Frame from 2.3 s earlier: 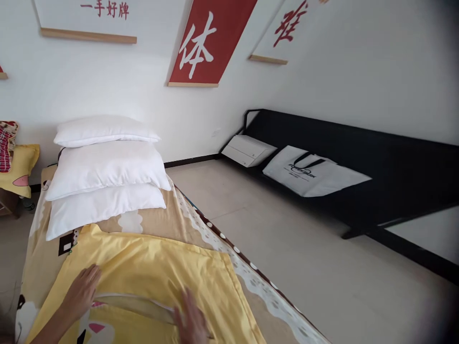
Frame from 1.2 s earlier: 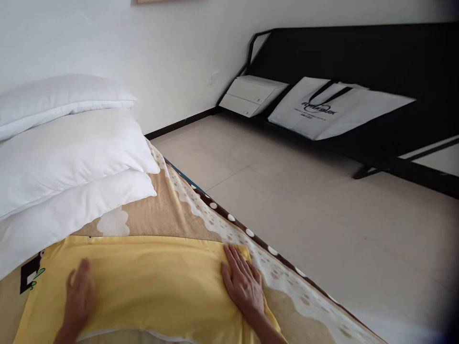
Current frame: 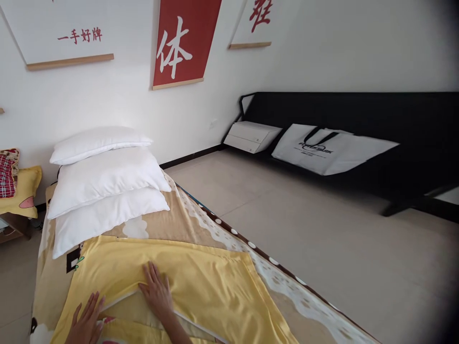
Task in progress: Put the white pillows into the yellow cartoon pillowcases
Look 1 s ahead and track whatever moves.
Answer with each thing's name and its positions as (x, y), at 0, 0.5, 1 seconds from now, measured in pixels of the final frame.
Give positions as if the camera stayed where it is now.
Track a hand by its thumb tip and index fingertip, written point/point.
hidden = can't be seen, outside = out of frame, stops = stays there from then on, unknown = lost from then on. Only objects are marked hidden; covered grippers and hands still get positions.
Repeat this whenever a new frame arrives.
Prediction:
yellow cartoon pillowcase: (158, 301) (157, 289) (167, 298)
left hand: (95, 321)/(102, 301) (135, 293)/(136, 276) (111, 259)/(107, 245)
right hand: (140, 287)/(141, 269) (165, 282)/(163, 266) (226, 277)/(228, 263)

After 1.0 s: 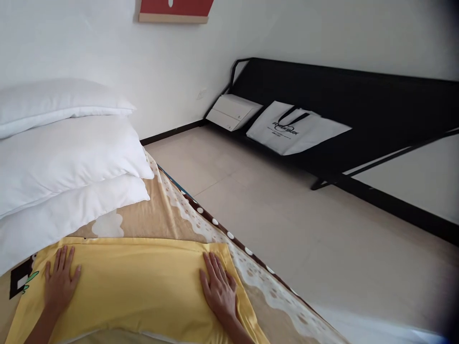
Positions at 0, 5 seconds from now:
white pillow: (61, 103) outside

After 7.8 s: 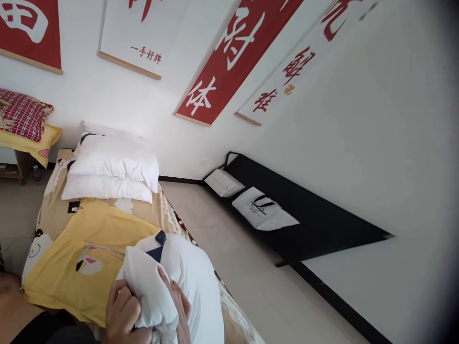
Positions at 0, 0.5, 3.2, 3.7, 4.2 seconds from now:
yellow cartoon pillowcase: (86, 256) (86, 256) (121, 256) (104, 247) (86, 238)
white pillow: (179, 291) (176, 291) hidden (163, 238) (140, 243)
left hand: (133, 305)/(137, 330) (135, 287)/(135, 304) (106, 280)/(111, 268) unknown

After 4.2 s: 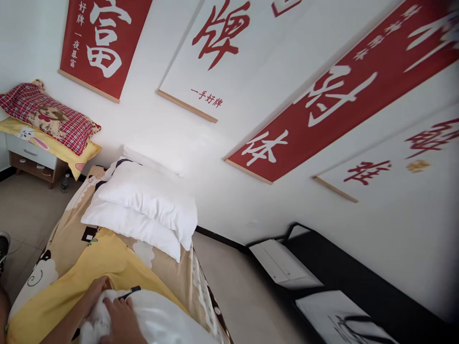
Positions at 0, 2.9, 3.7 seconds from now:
yellow cartoon pillowcase: (90, 282) (91, 293) (100, 289)
white pillow: (154, 323) (154, 326) outside
left hand: (110, 275)/(111, 287) outside/(103, 342) outside/(112, 341)
right hand: (100, 341)/(104, 300) (136, 303)/(140, 284) outside/(117, 331)

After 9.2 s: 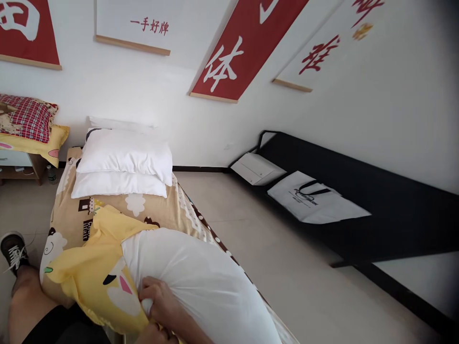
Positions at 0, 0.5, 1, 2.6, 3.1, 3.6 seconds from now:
yellow cartoon pillowcase: (97, 268) (91, 267) (89, 258) hidden hidden (128, 283)
white pillow: (197, 287) (189, 292) (179, 287) (216, 303) (196, 266) (148, 229)
left hand: outside/(175, 335) (148, 327)/(148, 323) (144, 334)/(142, 335) unknown
right hand: (150, 310)/(137, 305) (155, 308)/(145, 299) (221, 291)/(221, 297) outside/(170, 319) (197, 257)/(211, 210) (132, 204)/(156, 190)

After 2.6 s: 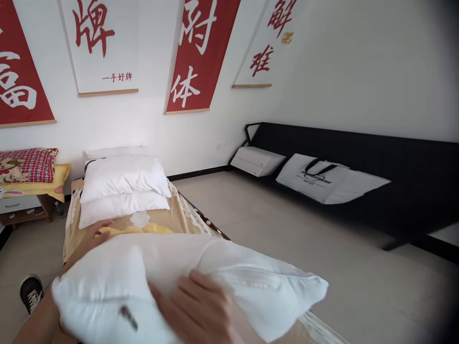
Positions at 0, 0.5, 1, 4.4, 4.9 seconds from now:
yellow cartoon pillowcase: hidden hidden (142, 307) (142, 307) (135, 294)
white pillow: (176, 282) (154, 256) (137, 242) (113, 334) hidden
right hand: (164, 317)/(147, 300) (157, 250)/(158, 217) (119, 223)/(137, 209) unknown

